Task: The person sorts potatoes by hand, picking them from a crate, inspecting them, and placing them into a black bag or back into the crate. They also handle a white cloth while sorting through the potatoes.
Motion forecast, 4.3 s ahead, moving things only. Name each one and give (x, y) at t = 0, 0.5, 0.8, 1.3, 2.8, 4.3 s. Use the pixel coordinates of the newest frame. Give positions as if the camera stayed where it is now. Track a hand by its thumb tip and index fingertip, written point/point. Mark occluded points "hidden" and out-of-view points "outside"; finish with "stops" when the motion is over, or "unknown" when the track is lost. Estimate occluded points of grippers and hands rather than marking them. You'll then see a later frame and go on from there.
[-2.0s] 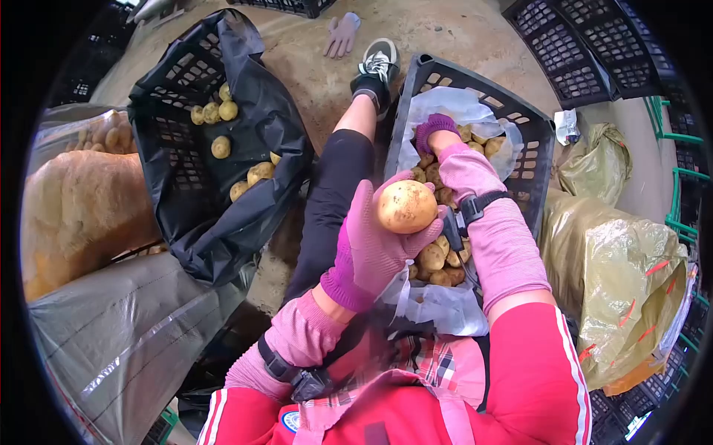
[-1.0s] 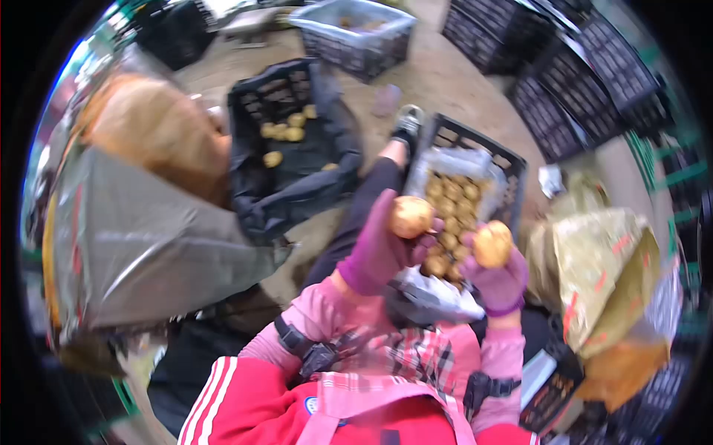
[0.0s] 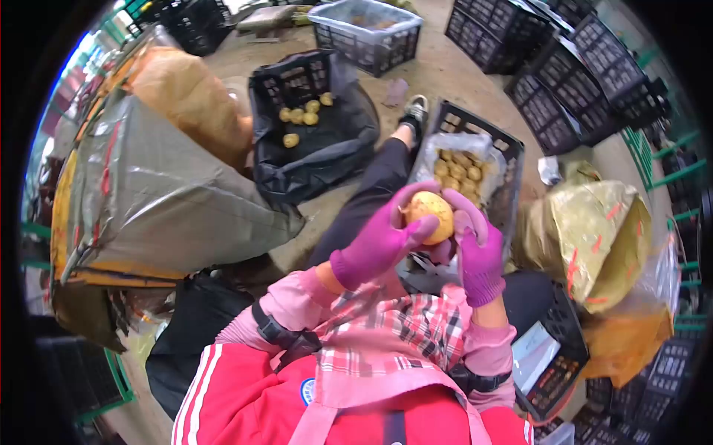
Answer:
yellow potato: (429, 217) (298, 135) hidden hidden hidden hidden
yellow potato: hidden hidden hidden (460, 190) (432, 188) hidden
left hand: (436, 219)/(437, 189) (316, 130)/(309, 133) (388, 130)/(403, 128) (435, 184)/(437, 177) (430, 159)/(441, 169) (405, 144)/(418, 146)
right hand: (461, 214)/(451, 195) (497, 213)/(493, 200) (475, 194)/(479, 190) (451, 189)/(453, 191) (447, 202)/(449, 196) (481, 216)/(482, 206)

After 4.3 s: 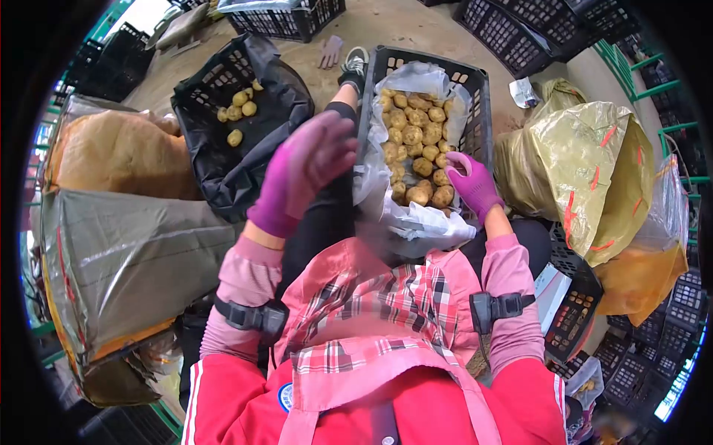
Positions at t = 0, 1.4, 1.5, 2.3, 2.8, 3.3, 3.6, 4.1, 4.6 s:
blemished round potato: hidden (418, 142) (419, 139) (36, 278) hidden hidden hidden hidden hidden
large yellow potato: hidden hidden hidden hidden hidden (408, 148) (417, 148) (442, 149) (447, 149)
left hand: (312, 126)/(336, 119) (412, 137)/(412, 134) (416, 139)/(413, 129) (36, 293)/(33, 264) (337, 138)/(363, 131) (378, 156)/(373, 141) (409, 151)/(401, 129) (429, 139)/(420, 125) (441, 166)/(424, 124)
right hand: (447, 170)/(447, 156) (442, 134)/(428, 119) (437, 136)/(423, 122) (420, 143)/(414, 134) (417, 171)/(420, 164) (403, 159)/(406, 131) (420, 169)/(432, 123) (448, 157)/(442, 125) (472, 147)/(459, 121)

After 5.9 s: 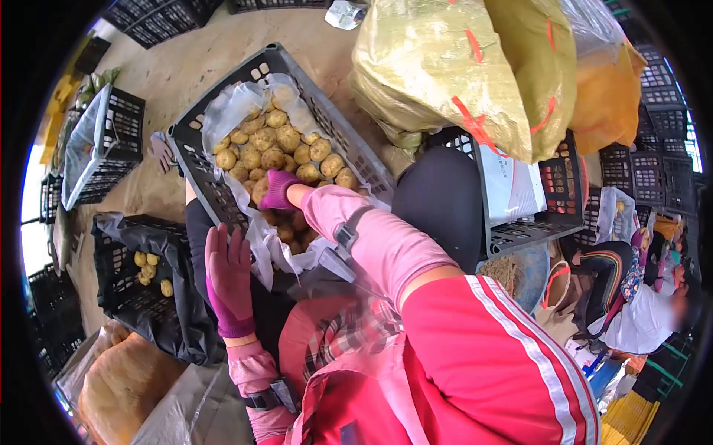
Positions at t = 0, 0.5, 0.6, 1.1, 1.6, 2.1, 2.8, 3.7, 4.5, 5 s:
large oval potato: hidden (263, 262) (269, 266) (276, 269) (236, 288) hidden hidden hidden hidden hidden
yellow potato: hidden hidden hidden hidden hidden hidden (230, 214) (239, 234) (138, 349) hidden
left hand: (211, 254)/(213, 229) (232, 270)/(240, 246) (236, 277)/(244, 252) (246, 280)/(252, 261) (213, 312)/(220, 277) (170, 306)/(170, 278) (218, 237)/(245, 221) (222, 242)/(232, 221) (146, 363)/(142, 321) (321, 406)/(320, 407)
right hand: (261, 211)/(267, 183) (273, 294)/(270, 228) (281, 290)/(272, 228) (291, 297)/(265, 235) (282, 246)/(266, 241) (246, 173)/(247, 161) (235, 228)/(223, 196) (236, 254)/(232, 209) (273, 260)/(254, 240) (321, 228)/(310, 218)

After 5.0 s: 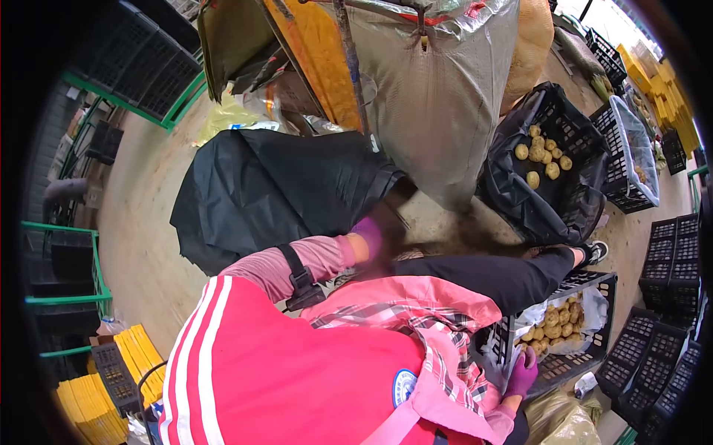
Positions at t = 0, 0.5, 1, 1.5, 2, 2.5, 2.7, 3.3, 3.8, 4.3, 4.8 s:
stack of black liner bags: (278, 195) (291, 213) (287, 213) (279, 201) (269, 208) (264, 210) (256, 207) (257, 213) (257, 207) (253, 206) (265, 224)
left hand: (372, 250)/(367, 245) (308, 236)/(289, 228) (354, 176)/(351, 147) (348, 200)/(340, 190) (332, 215)/(317, 219) (311, 207)/(317, 191) (286, 232)/(291, 228) (304, 207)/(307, 198) (326, 203)/(329, 194) (324, 211)/(329, 205) (322, 200)/(324, 199)
right hand: (522, 356)/(529, 349) (519, 357)/(526, 349) (520, 358)/(526, 351) (515, 361)/(519, 355) (512, 366)/(516, 360) (512, 367)/(514, 361) (512, 366)/(515, 360) (511, 365)/(514, 359) stops

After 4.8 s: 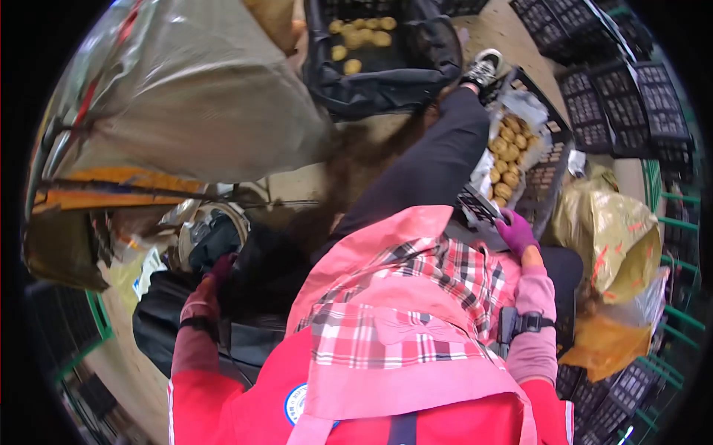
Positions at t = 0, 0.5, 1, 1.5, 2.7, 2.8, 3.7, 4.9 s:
stack of black liner bags: (228, 317) (209, 330) (213, 279) stops
left hand: (237, 260)/(238, 255) (232, 315)/(218, 297) (462, 188)/(481, 154) (509, 167)/(523, 148) (531, 155)/(523, 159) (533, 156)/(525, 159) (545, 167)/(535, 154) (531, 124)/(532, 127)
right hand: (498, 222)/(501, 211) (494, 218)/(494, 208) (527, 190)/(530, 185) (462, 174)/(468, 176) (544, 172)/(541, 157) (541, 171)/(541, 157) (552, 166)/(550, 157) (547, 171)/(547, 165)

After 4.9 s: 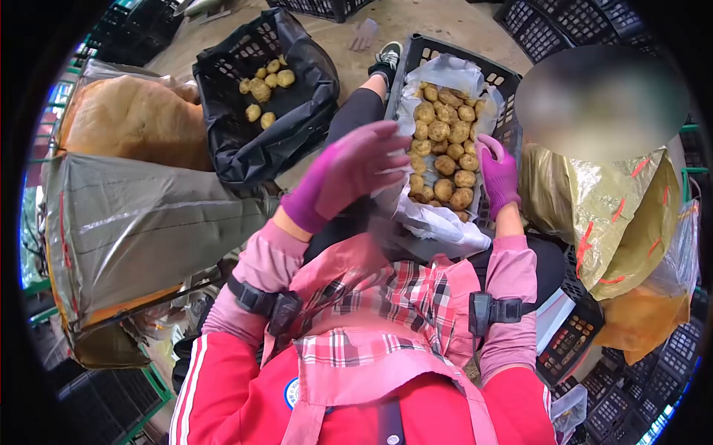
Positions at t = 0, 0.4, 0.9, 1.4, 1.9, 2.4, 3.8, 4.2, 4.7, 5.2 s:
oval yellow potato: hidden hidden (436, 138) (428, 177) (448, 177) (331, 109) hidden hidden hidden hidden
round yellow potato: hidden hidden hidden hidden hidden hidden (415, 144) (408, 138) (375, 132) hidden
left hand: (361, 133)/(387, 125) (407, 166)/(419, 160) (407, 162)/(411, 158) (426, 187)/(418, 156) (431, 172)/(435, 167) (319, 116)/(333, 104) (408, 123)/(420, 122) (390, 109)/(422, 122) (381, 121)/(387, 109) (46, 227)/(55, 192)
right hand: (478, 147)/(480, 139) (433, 179)/(439, 170) (432, 146)/(442, 125) (437, 196)/(441, 153) (453, 197)/(463, 152) (506, 155)/(495, 142) (450, 130)/(449, 126) (437, 167)/(439, 158) (436, 182)/(441, 163) (439, 170)/(447, 133)

